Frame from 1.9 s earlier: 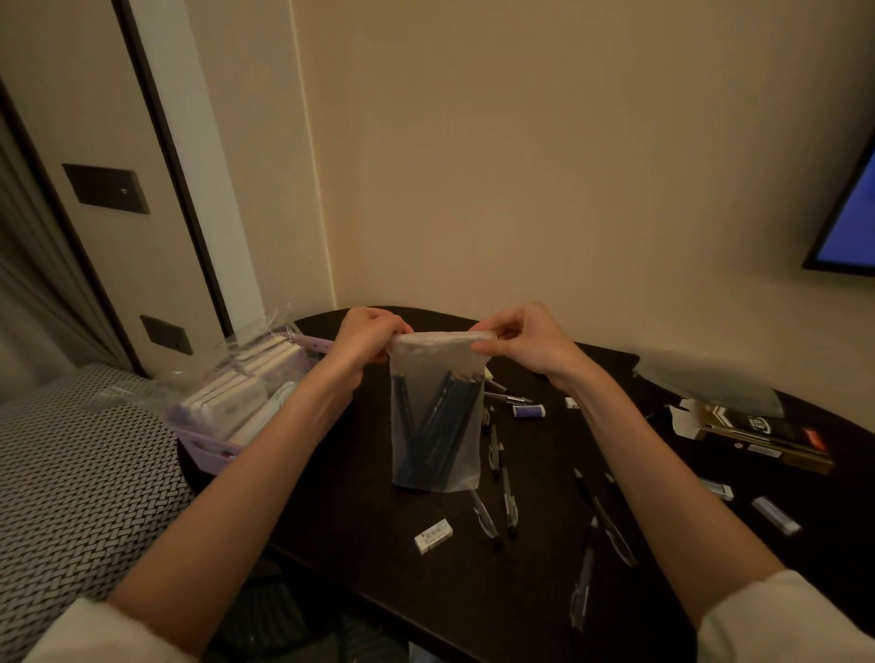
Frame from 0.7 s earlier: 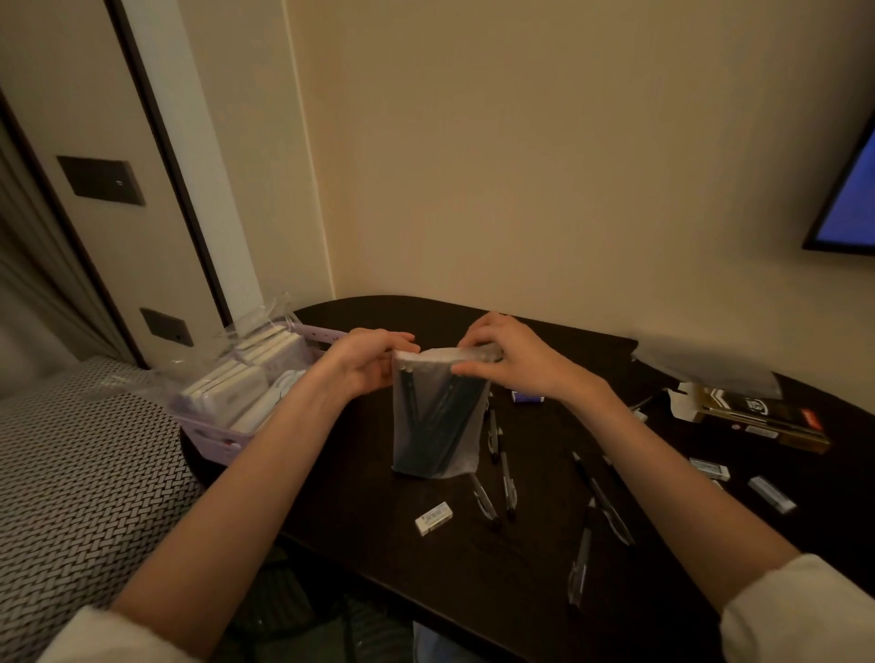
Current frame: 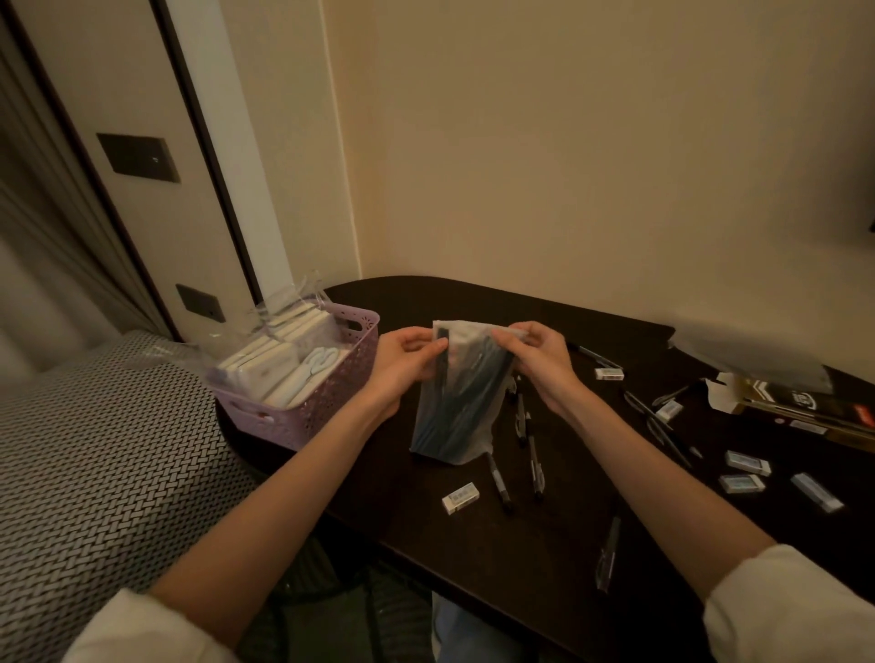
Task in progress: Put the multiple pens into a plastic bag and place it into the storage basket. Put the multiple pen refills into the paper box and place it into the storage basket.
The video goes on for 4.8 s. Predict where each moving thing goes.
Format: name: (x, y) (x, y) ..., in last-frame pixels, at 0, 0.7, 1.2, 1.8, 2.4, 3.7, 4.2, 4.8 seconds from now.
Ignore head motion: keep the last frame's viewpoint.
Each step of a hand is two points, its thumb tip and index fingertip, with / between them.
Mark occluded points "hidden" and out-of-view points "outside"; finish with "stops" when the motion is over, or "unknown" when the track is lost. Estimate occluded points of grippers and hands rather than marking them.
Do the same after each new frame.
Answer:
translucent plastic bag of dark pens: (462, 392) (347, 302) (313, 350) (329, 346) (325, 351) (310, 365) stops
black and gold paper box: (800, 407) (800, 407) (800, 407) (800, 407) (800, 407) (800, 407) (800, 407) (846, 408)
left hand: (444, 344)/(446, 335) (352, 243)/(345, 244) (314, 300)/(309, 303) (326, 355)/(313, 317) (324, 358)/(319, 329) (444, 350)/(441, 316) (568, 387)/(570, 357) (606, 375)/(609, 348)
right hand: (493, 335)/(501, 331) (397, 270)/(409, 270) (348, 305)/(362, 306) (348, 316)/(357, 322) (342, 324)/(330, 322) (519, 386)/(521, 355) (725, 414)/(751, 393) (738, 399)/(747, 395)

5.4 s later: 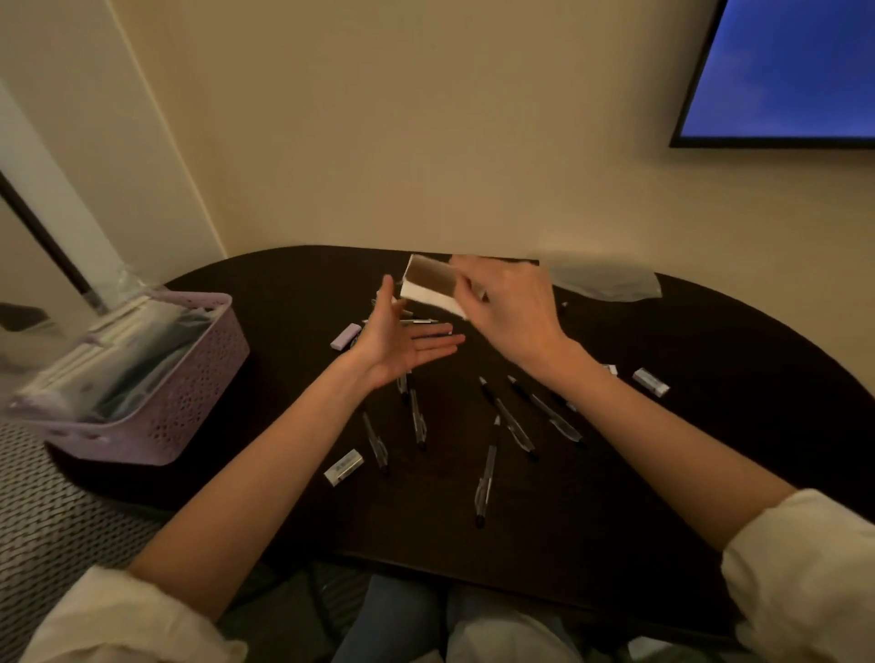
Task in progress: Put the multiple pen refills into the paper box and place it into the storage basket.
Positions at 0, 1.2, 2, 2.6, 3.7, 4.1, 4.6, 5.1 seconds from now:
black and gold paper box: (440, 284) (308, 348) (333, 328) (328, 328) (340, 309) (335, 308) (327, 310) (326, 310)
small bunch of black and clear pens: (396, 427) (425, 368) (401, 295) (393, 330) (382, 321) (366, 315) (347, 315) hidden
left hand: (396, 276)/(428, 302) (264, 320)/(303, 328) (286, 310)/(330, 311) (279, 306)/(305, 315) (329, 302)/(342, 305) (314, 297)/(334, 307) (308, 294)/(331, 300) (305, 296)/(324, 301)
right hand: (460, 270)/(452, 276) (418, 375)/(430, 359) (392, 309)/(394, 327) (392, 333)/(391, 346) (377, 327)/(376, 311) (372, 325)/(364, 308) (369, 320)/(353, 316) (398, 307)/(385, 302)

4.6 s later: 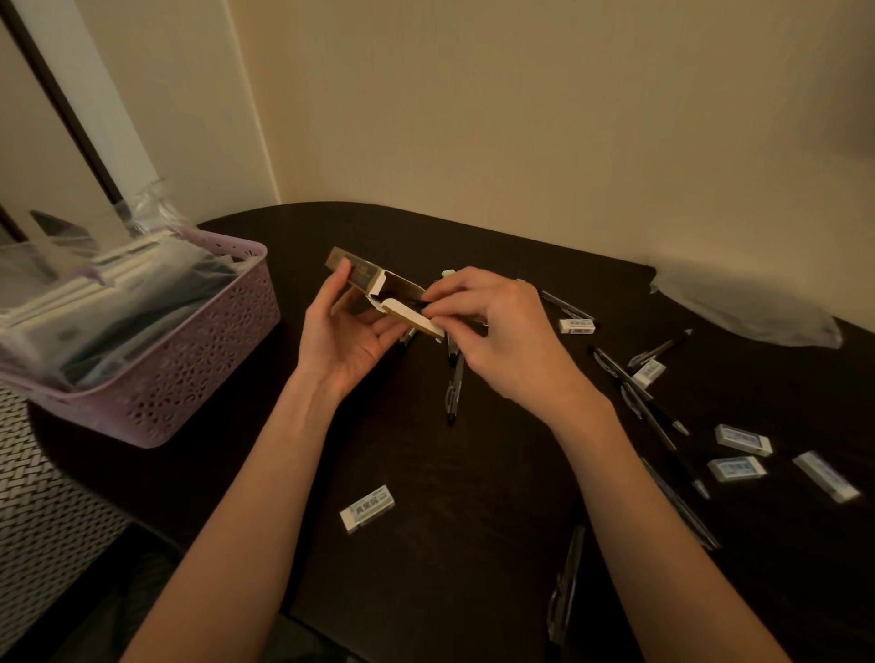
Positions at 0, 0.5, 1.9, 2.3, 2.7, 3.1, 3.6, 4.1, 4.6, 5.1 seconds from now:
black and gold paper box: (383, 290) (381, 289) (369, 288) (375, 291) (371, 289) (363, 287) (365, 288) (363, 285) (373, 290) (373, 290)
black and clear pen: (454, 385) (454, 385) (435, 308) (408, 308) hidden hidden hidden hidden hidden hidden
black and clear pen: (453, 347) (453, 347) (453, 347) (453, 347) (453, 347) (453, 347) (465, 327) (436, 263) (409, 301) (428, 320)
left hand: (360, 264)/(387, 275) (356, 265)/(379, 275) (347, 267)/(368, 272) (356, 263)/(381, 270) (346, 264)/(372, 270) (336, 264)/(361, 269) (339, 264)/(363, 269) (337, 265)/(363, 270) (347, 264)/(370, 272) (352, 264)/(375, 274)
right hand: (438, 316)/(416, 305) (478, 303)/(461, 292) (438, 319)/(431, 296) (425, 314)/(420, 292) (442, 307)/(433, 297) (441, 375)/(441, 339) (486, 323)/(488, 305) (474, 248)/(472, 227) (428, 313)/(409, 280) (434, 321)/(422, 299)

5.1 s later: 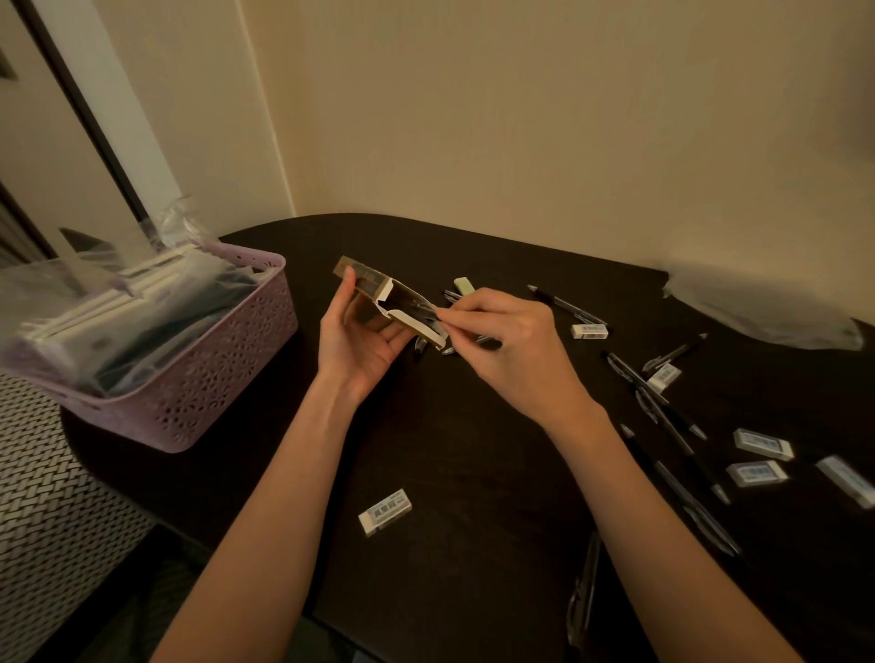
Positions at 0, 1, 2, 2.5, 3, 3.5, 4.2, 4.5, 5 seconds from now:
black and gold paper box: (388, 298) (383, 296) (360, 290) (362, 293) (366, 295) (361, 296) stops
black and clear pen: (450, 350) (473, 335) (401, 308) (393, 313) hidden hidden hidden hidden hidden
black and clear pen: (420, 347) (420, 347) (420, 347) (420, 347) (420, 347) (420, 347) (440, 319) (462, 246) (400, 271)
left hand: (368, 273)/(390, 283) (360, 274)/(379, 279) (335, 272)/(360, 273) (335, 270)/(366, 274) (338, 268)/(369, 274) (331, 271)/(364, 277) (330, 272)/(361, 278) (327, 272)/(359, 278) (328, 268)/(366, 276)
right hand: (448, 326)/(437, 305) (483, 334)/(477, 322) (418, 315)/(406, 288) (412, 328)/(395, 321) (414, 299)/(408, 292) (453, 351)/(429, 298) (440, 324)/(431, 308) (479, 234)/(486, 215) (408, 283)/(405, 262)

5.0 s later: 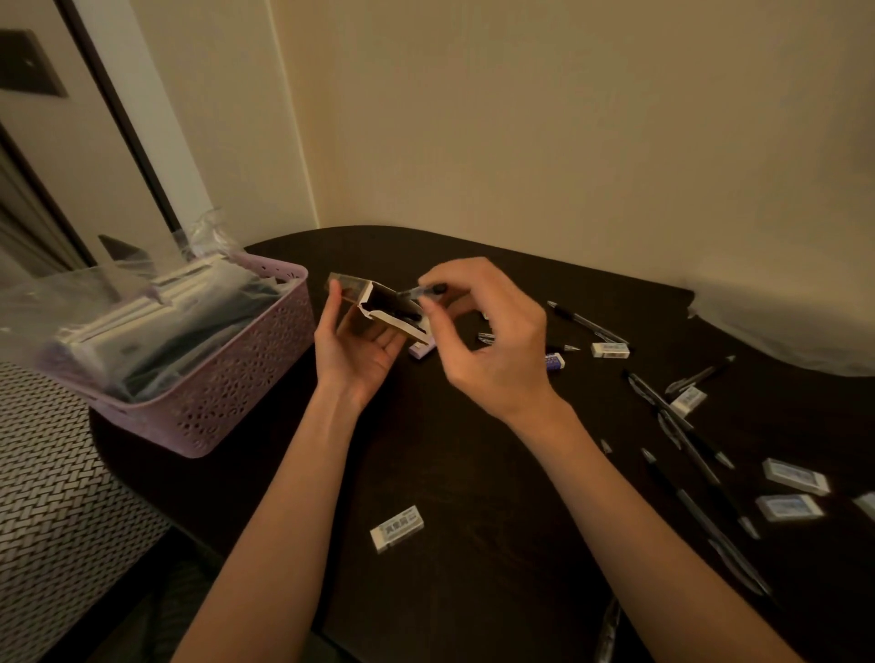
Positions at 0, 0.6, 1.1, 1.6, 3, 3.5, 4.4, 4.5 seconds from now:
black and gold paper box: (377, 303) (383, 306) (394, 311) (410, 311) (392, 310) (397, 310) (420, 313) (419, 313)
black and clear pen: (421, 291) (412, 317) hidden hidden hidden hidden hidden hidden
black and clear pen: (526, 343) (526, 343) (526, 343) (504, 342) (409, 333) (408, 331) hidden hidden
left hand: (350, 282)/(386, 290) (363, 282)/(390, 290) (377, 284)/(398, 292) (386, 288)/(404, 297) (372, 284)/(400, 296) (378, 284)/(407, 294) (396, 290)/(414, 297) (397, 290)/(416, 298)
right hand: (428, 300)/(425, 280) (422, 325)/(412, 315) (428, 328)/(426, 322) (514, 344)/(508, 320) (429, 338)/(425, 313) (431, 338)/(421, 321) (565, 334)/(583, 307) (568, 335)/(583, 316)

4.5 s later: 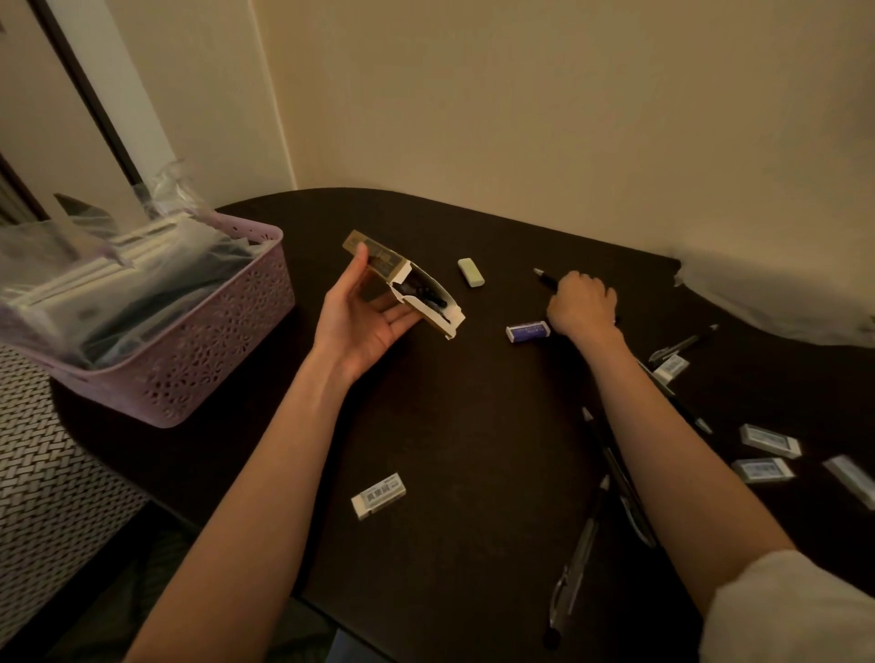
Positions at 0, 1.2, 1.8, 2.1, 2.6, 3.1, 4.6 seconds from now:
black and gold paper box: (402, 278) (382, 267) (388, 271) (382, 270) (384, 270) (390, 274) (475, 319)
black and clear pen: (563, 287) (478, 256) (454, 246) (417, 249) (412, 275) (414, 282) hidden
left hand: (378, 251)/(399, 262) (354, 249)/(373, 256) (364, 252)/(382, 259) (356, 250)/(376, 256) (362, 250)/(383, 257) (367, 249)/(384, 258) (449, 294)/(469, 301)
right hand: (554, 303)/(569, 284) (469, 270)/(448, 275) (434, 267)/(445, 250) (442, 270)/(418, 253) (420, 300)/(413, 285) (415, 294)/(403, 287) (556, 542)/(565, 511)

